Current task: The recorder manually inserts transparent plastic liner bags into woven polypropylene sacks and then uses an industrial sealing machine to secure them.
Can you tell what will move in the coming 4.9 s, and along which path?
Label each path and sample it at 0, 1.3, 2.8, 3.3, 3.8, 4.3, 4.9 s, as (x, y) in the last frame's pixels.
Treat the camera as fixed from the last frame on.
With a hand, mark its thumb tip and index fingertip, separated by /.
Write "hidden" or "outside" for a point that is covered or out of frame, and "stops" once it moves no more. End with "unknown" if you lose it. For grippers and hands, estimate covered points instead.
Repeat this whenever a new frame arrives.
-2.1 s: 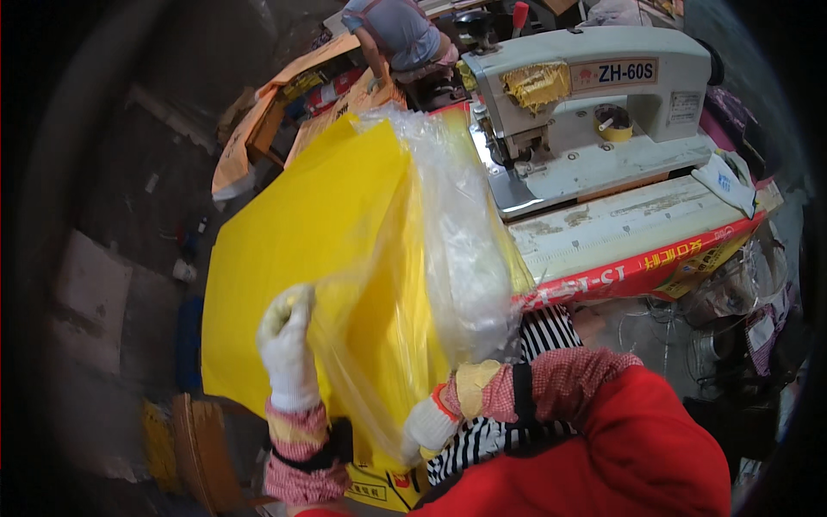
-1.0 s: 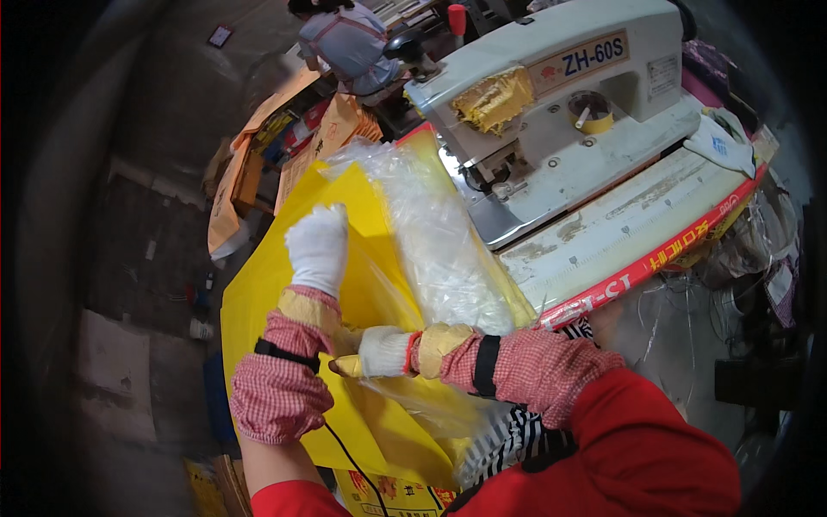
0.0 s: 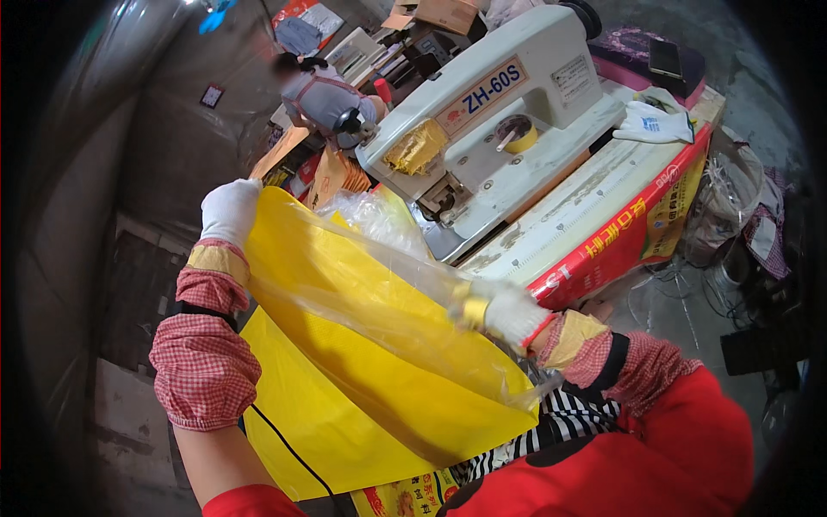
yellow woven sack: (381, 336) (412, 337) (407, 306) (377, 261) (379, 293) (374, 301) (386, 301)
clear plastic liner bag: (394, 304) (441, 320) (426, 253) (440, 257) (424, 335) (412, 323) (463, 342)
left hand: (249, 193)/(251, 191) (391, 216)/(391, 210) (364, 172)/(366, 164) (504, 338)/(518, 301) (394, 410)/(359, 392) (404, 451)/(376, 428) (497, 452)/(471, 439)
right hand: (456, 308)/(452, 296) (457, 370)/(450, 360) (449, 260)/(449, 254) (450, 255)/(446, 247) (445, 266)/(447, 257) (442, 262)/(443, 261) (433, 303)/(431, 284)

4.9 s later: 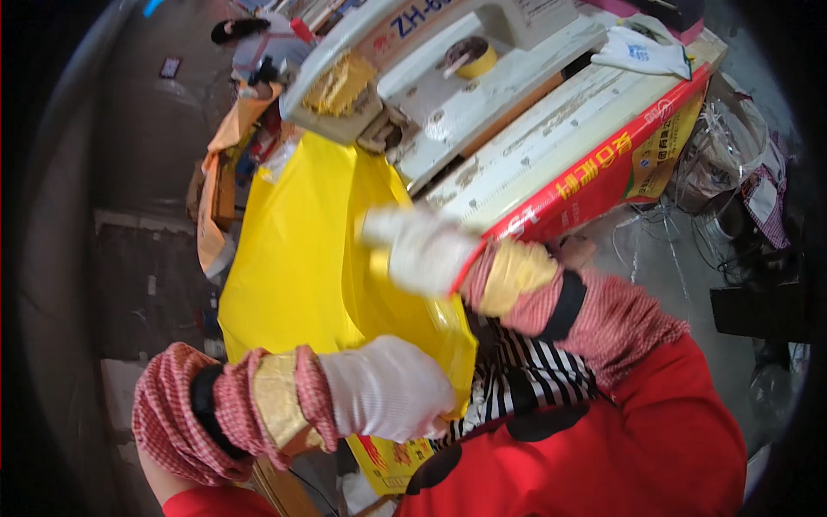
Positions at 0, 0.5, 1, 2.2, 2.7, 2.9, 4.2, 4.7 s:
yellow woven sack: (317, 265) (319, 240) (306, 252) (316, 197) (287, 209) (255, 133) (300, 211) (300, 234)
clear plastic liner bag: (407, 304) (394, 264) (357, 263) (359, 202) (364, 178) hidden hidden (387, 220)
left hand: (448, 430)/(422, 413) (440, 380)/(426, 365) (362, 403)/(356, 398) (299, 296)/(297, 284) (436, 329)/(432, 322) (350, 251)/(341, 212) (434, 227)/(410, 204) (403, 252)/(394, 259)
right hand: (374, 259)/(373, 236) (409, 215)/(408, 187) (404, 232)/(381, 202) (415, 208)/(409, 207) (407, 197)/(398, 200) (408, 200)/(399, 204) (445, 297)/(436, 287) (432, 290)/(433, 287)

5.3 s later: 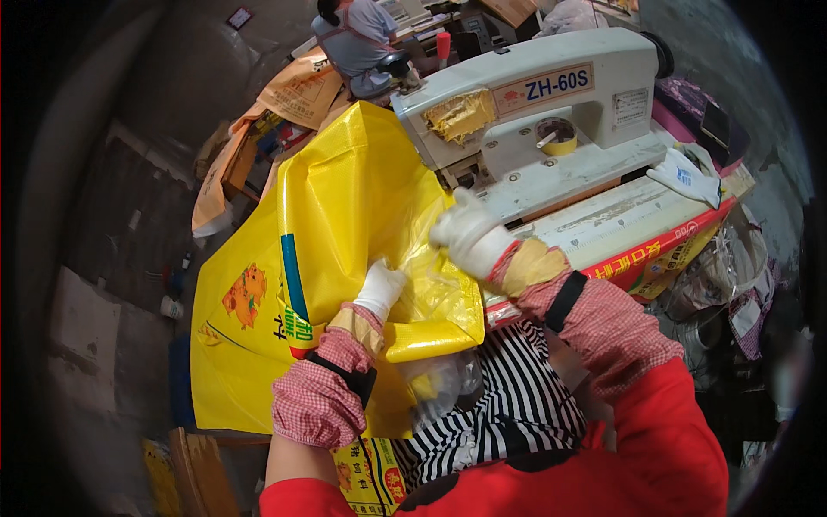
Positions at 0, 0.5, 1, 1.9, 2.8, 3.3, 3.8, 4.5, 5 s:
yellow woven sack: (329, 239) (334, 235) (341, 233) (343, 226) (210, 296) (228, 393) outside (323, 494) (318, 488)
clear plastic liner bag: (426, 265) (431, 266) (437, 240) (443, 238) (297, 271) hidden hidden hidden hidden
left hand: (402, 270)/(396, 268) (403, 277)/(399, 274) (429, 289)/(443, 264) (482, 331)/(460, 321) (181, 357)/(175, 347) (249, 430)/(257, 423) outside outside outside
right hand: (449, 247)/(448, 242) (455, 247)/(451, 244) (469, 257)/(465, 265) (473, 278)/(477, 273) (286, 389)/(318, 392) (350, 256)/(323, 279) (268, 460)/(273, 455) (378, 384)/(385, 389) (378, 389)/(386, 389)

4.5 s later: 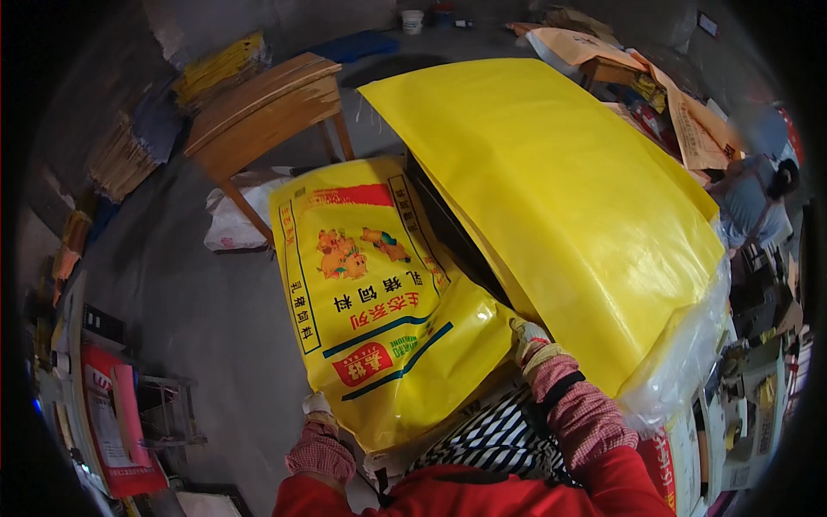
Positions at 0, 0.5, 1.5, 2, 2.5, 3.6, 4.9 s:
yellow woven sack: (375, 304) (381, 302) (383, 297) (444, 343) stops
yellow woven sack: (549, 200) (549, 200) (549, 200) (549, 200) (560, 182) (558, 185) (562, 207)
clear plastic liner bag: (685, 343) (685, 343) (685, 343) (685, 343) (687, 331) (637, 341) (697, 337)
left hand: (321, 401)/(317, 397) (328, 380)/(330, 381) (334, 404)/(330, 406) (367, 365)/(359, 365) (645, 319)/(637, 299) (635, 425)/(639, 416) (791, 217)/(787, 210)
right hand: (514, 314)/(504, 318) (502, 310)/(498, 316) (495, 329)/(490, 334) (555, 402)/(545, 383) (637, 365)/(642, 353) (694, 286)/(683, 285) (563, 381)/(544, 370)

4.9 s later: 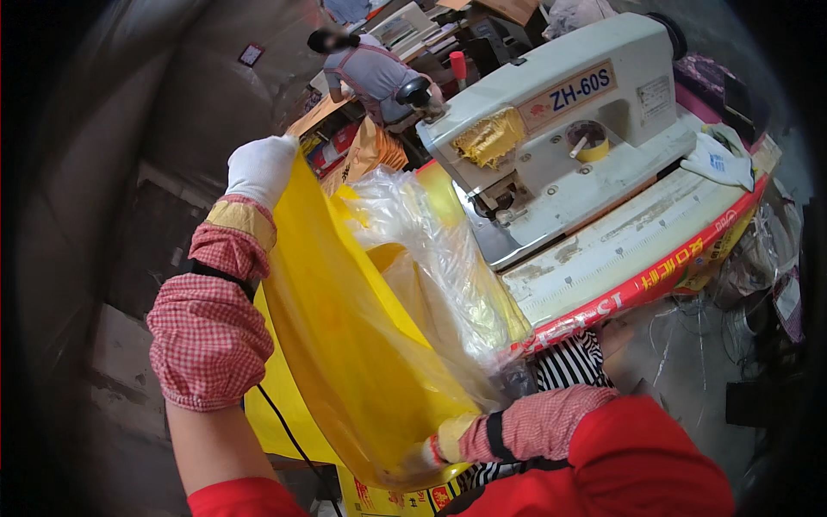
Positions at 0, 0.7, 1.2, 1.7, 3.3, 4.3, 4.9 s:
yellow woven sack: (355, 343) (398, 328) (396, 333) (441, 354) (420, 359) (363, 338) (364, 309)
clear plastic liner bag: (394, 336) (417, 321) (424, 309) (487, 331) (521, 314) (439, 289) (455, 335)
left hand: (281, 154)/(281, 155) (298, 170)/(294, 169) (300, 168)/(298, 169) (445, 209)/(446, 205) (497, 263)/(490, 245) (483, 298)/(463, 252) (394, 492)/(389, 475)
right hand: (392, 479)/(398, 475) (473, 330)/(486, 271) (462, 357)/(474, 337) (535, 385)/(529, 375) (492, 250)/(491, 244) (481, 249)/(479, 244) (488, 251)/(488, 250)

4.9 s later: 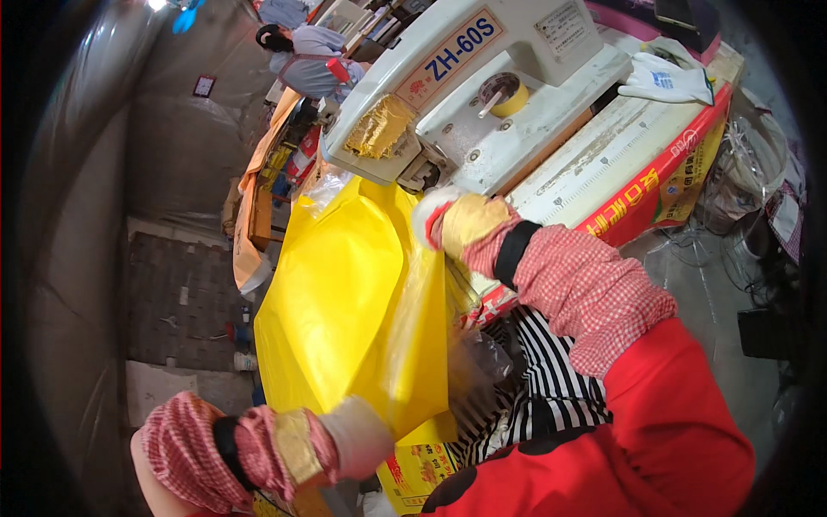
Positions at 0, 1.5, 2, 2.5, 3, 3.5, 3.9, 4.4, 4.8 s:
yellow woven sack: (355, 304) (357, 273) (330, 265) (361, 318) (363, 268) (368, 287) (371, 302) (324, 256) (316, 293)
clear plastic liner bag: (413, 317) (395, 251) (394, 244) (408, 259) (423, 275) (438, 292) (403, 290) (361, 287) (329, 284)
left hand: (367, 470)/(363, 456) (313, 370)/(303, 347) (486, 423)/(465, 406) (393, 278)/(396, 252) (518, 389)/(513, 376) (485, 402)/(446, 377) (487, 416)/(487, 413) (407, 208)/(405, 208) (306, 357)/(303, 351)
right hand: (437, 227)/(438, 227) (443, 247)/(448, 233) (434, 233)/(422, 239) (441, 238)/(451, 244) (448, 273)/(441, 265) (480, 303)/(481, 294) (456, 278)/(458, 271) (428, 254)/(427, 239) (407, 269)/(398, 257)

